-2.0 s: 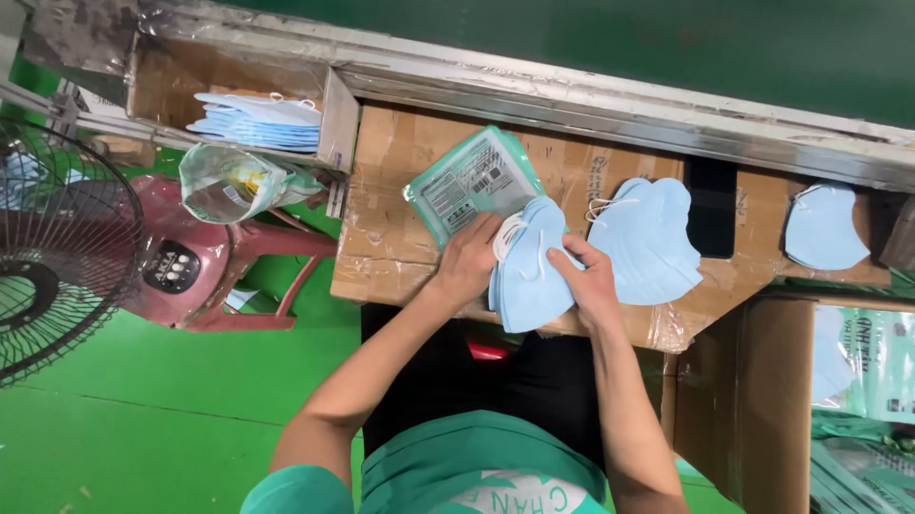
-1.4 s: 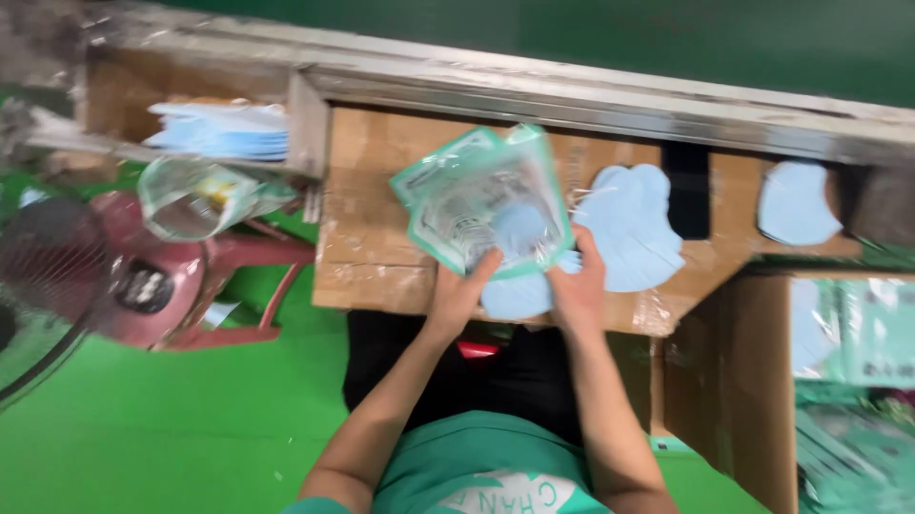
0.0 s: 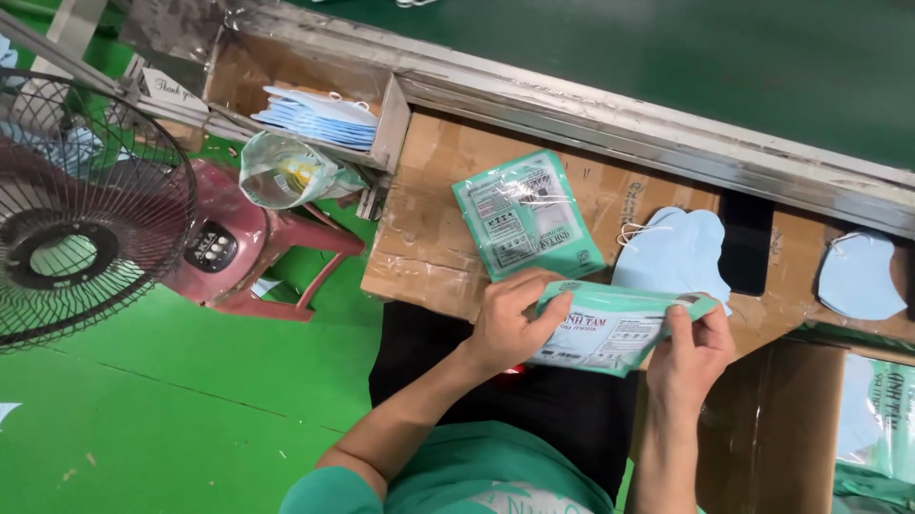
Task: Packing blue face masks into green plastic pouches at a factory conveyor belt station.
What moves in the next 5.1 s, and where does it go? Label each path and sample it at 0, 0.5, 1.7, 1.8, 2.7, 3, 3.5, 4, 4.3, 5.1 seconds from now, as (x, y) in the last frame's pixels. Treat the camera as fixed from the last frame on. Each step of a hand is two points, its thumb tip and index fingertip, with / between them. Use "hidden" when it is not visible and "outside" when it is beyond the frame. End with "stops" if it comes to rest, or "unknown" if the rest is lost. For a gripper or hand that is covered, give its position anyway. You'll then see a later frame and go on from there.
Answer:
green plastic pouch: (608, 327) (605, 332) outside hidden hidden hidden hidden hidden hidden hidden
stack of blue face masks: outside outside (659, 171) (672, 197) (597, 311) (573, 310) (647, 293) (540, 284) (523, 305) (540, 273)
green plastic pouch: (526, 217) (526, 217) (526, 217) (526, 217) (526, 217) (526, 217) (526, 217) (493, 203) (490, 214) (529, 219)
left hand: (567, 299)/(564, 287) (593, 312)/(591, 304) (602, 207)/(644, 173) (602, 230)/(655, 200) (563, 346)/(561, 258) (555, 338)/(533, 248) (526, 285)/(529, 259) (524, 258)/(529, 238) (504, 257)/(503, 251) (526, 277)/(522, 263)
right hand: (678, 309)/(681, 304) (643, 308)/(637, 299) outside unknown

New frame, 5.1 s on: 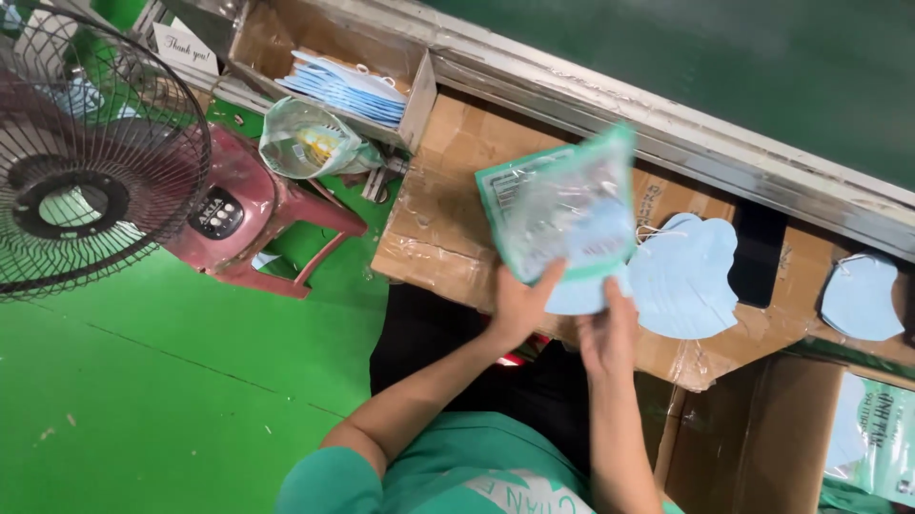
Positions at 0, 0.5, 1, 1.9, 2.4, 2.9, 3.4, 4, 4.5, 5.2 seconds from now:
stack of blue face masks: (589, 260) (596, 260) (600, 298) (589, 330) hidden hidden hidden hidden hidden hidden
green plastic pouch: (566, 208) (586, 253) (607, 298) (583, 316) hidden hidden hidden hidden hidden hidden
stack of blue face masks: (683, 277) (683, 277) (683, 277) (683, 277) (709, 278) (735, 288) (683, 302) (687, 301) (592, 279) (618, 282)
green plastic pouch: (493, 193) (493, 193) (493, 193) (493, 193) (493, 193) (493, 193) (493, 193) (493, 193) (569, 202) (659, 206)
left hand: (561, 266)/(556, 251) (602, 347)/(603, 329) (567, 280)/(565, 264) (582, 307)/(581, 296) (678, 271)/(661, 224) (686, 295)/(694, 252) (646, 322)/(658, 242) (632, 301)/(646, 260) (560, 255)/(568, 237) (600, 296)/(598, 288)
right hand: (610, 279)/(617, 264) (613, 289)/(621, 282) (664, 302)/(679, 285) (615, 314)/(612, 303) outside (714, 315)/(806, 290) (654, 319)/(713, 284) (688, 317)/(693, 299) (624, 275)/(625, 255) (627, 282)/(636, 272)

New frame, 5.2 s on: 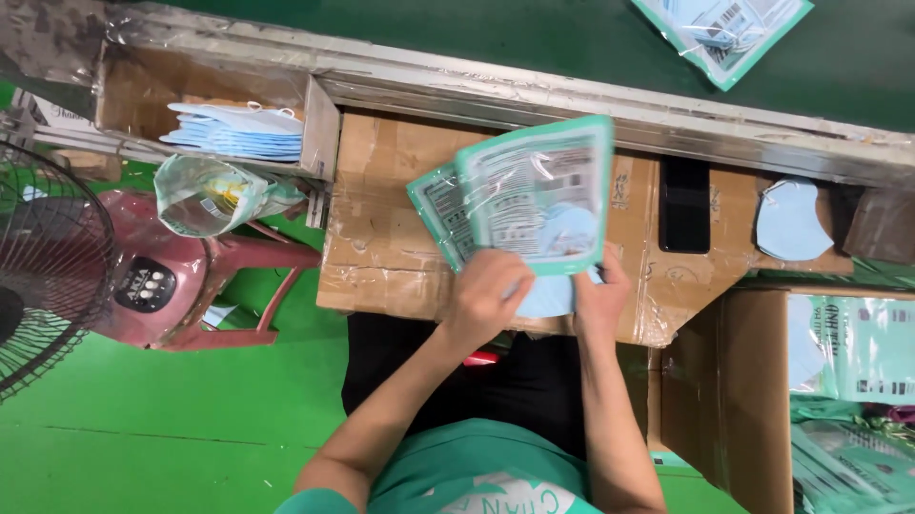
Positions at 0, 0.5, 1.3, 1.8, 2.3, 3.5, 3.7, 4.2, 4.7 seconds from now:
stack of blue face masks: (555, 261) (554, 270) (559, 244) (555, 299) (547, 307) hidden hidden hidden hidden
green plastic pouch: (536, 197) (538, 200) (553, 237) (567, 285) (557, 297) hidden hidden hidden hidden
stack of blue face masks: hidden outside outside outside hidden (645, 269) (673, 269) (637, 257) (619, 269)
left hand: (536, 281)/(531, 274) (527, 256)/(529, 240) (563, 335)/(563, 322) (519, 276)/(511, 260) (528, 279)/(523, 268) (617, 248)/(650, 239) (601, 294)/(611, 193) (583, 282)/(588, 239) (593, 285)/(586, 220)
right hand: (564, 259)/(571, 247) (574, 259)/(587, 237) (590, 276)/(598, 257) (627, 266)/(631, 254) (592, 271)/(592, 264) (635, 247)/(658, 212) (632, 281)/(655, 243) (606, 278)/(701, 227) (598, 285)/(649, 238)

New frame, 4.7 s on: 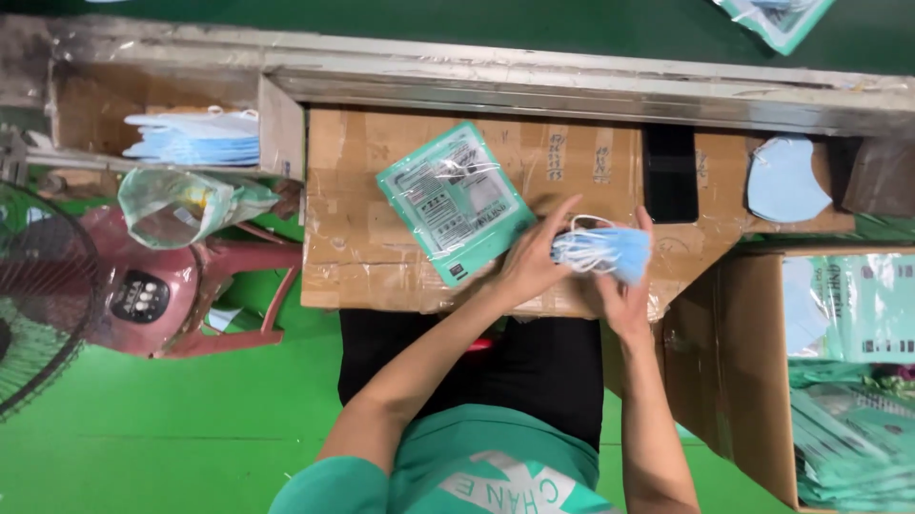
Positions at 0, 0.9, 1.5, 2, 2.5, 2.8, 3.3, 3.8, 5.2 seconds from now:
stack of blue face masks: (602, 250) (533, 255) (553, 262) (550, 214) (553, 253) (555, 284) (547, 307) (580, 241) hidden
green plastic pouch: (455, 201) (484, 175) (540, 181) (528, 188) (527, 261) (561, 271) (558, 296) (593, 224) hidden
stack of blue face masks: hidden hidden hidden hidden outside outside outside outside (294, 228)
left hand: (585, 265)/(576, 197) (500, 241)/(504, 223) (505, 240)/(482, 213) (531, 257)/(529, 242) (550, 275)/(551, 236) (513, 250)/(508, 238) (528, 262)/(525, 252) (487, 134)/(496, 113) (344, 245)/(322, 224)
right hand: (588, 265)/(641, 213) (546, 248)/(542, 232) (573, 241)/(583, 232) (562, 260)/(553, 251) (569, 272)/(583, 254) (615, 253)/(628, 234) (600, 262)/(602, 256) (635, 244)/(642, 241) (328, 118)/(312, 96)

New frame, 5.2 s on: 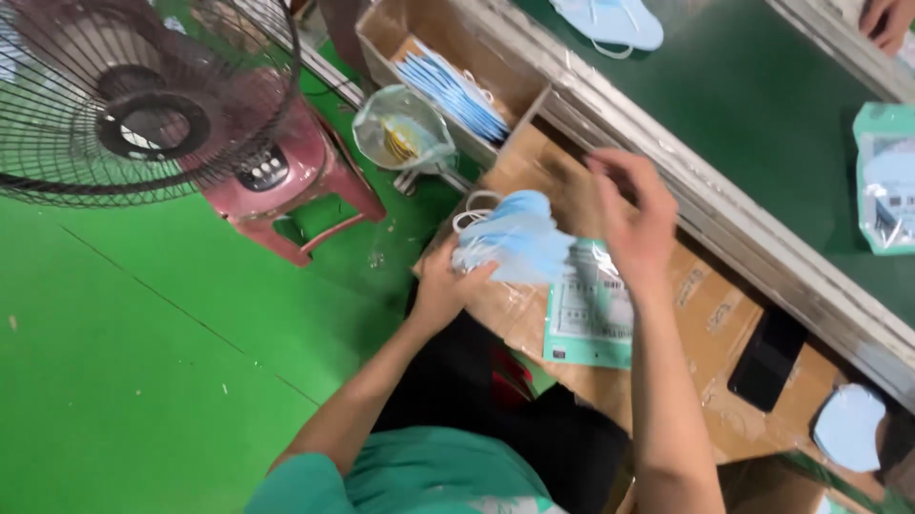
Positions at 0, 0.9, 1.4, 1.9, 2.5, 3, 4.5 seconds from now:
stack of blue face masks: (512, 238) (527, 222) (589, 308) (783, 402) (688, 425) (747, 445) (824, 490)
green plastic pouch: (589, 307) (589, 307) (589, 307) (589, 307) (616, 312) (686, 337) (671, 417)
left hand: (494, 262)/(486, 233) (501, 248)/(492, 215) (549, 318)/(541, 251) (594, 375)/(611, 364) (623, 374)/(632, 368) (656, 406)/(663, 393) (708, 390)/(721, 381)
right hand: (595, 177)/(598, 154) (607, 266)/(619, 233) (555, 321)/(611, 272) (734, 409)/(747, 400) (646, 400)/(657, 386) (684, 412)/(696, 405) (750, 453)/(763, 448)

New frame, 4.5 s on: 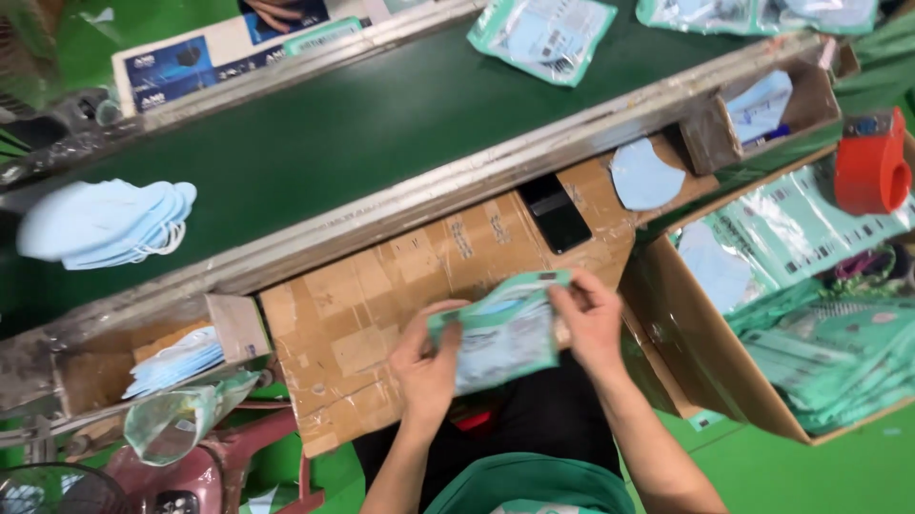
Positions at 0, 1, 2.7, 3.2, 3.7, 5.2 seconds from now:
stack of blue face masks: (503, 336) (631, 137) hidden hidden hidden hidden
green plastic pouch: (500, 333) (635, 144) hidden hidden hidden hidden
left hand: (455, 321)/(454, 305) (514, 67)/(505, 51) unknown
right hand: (551, 292)/(552, 278) (646, 140)/(668, 138) unknown

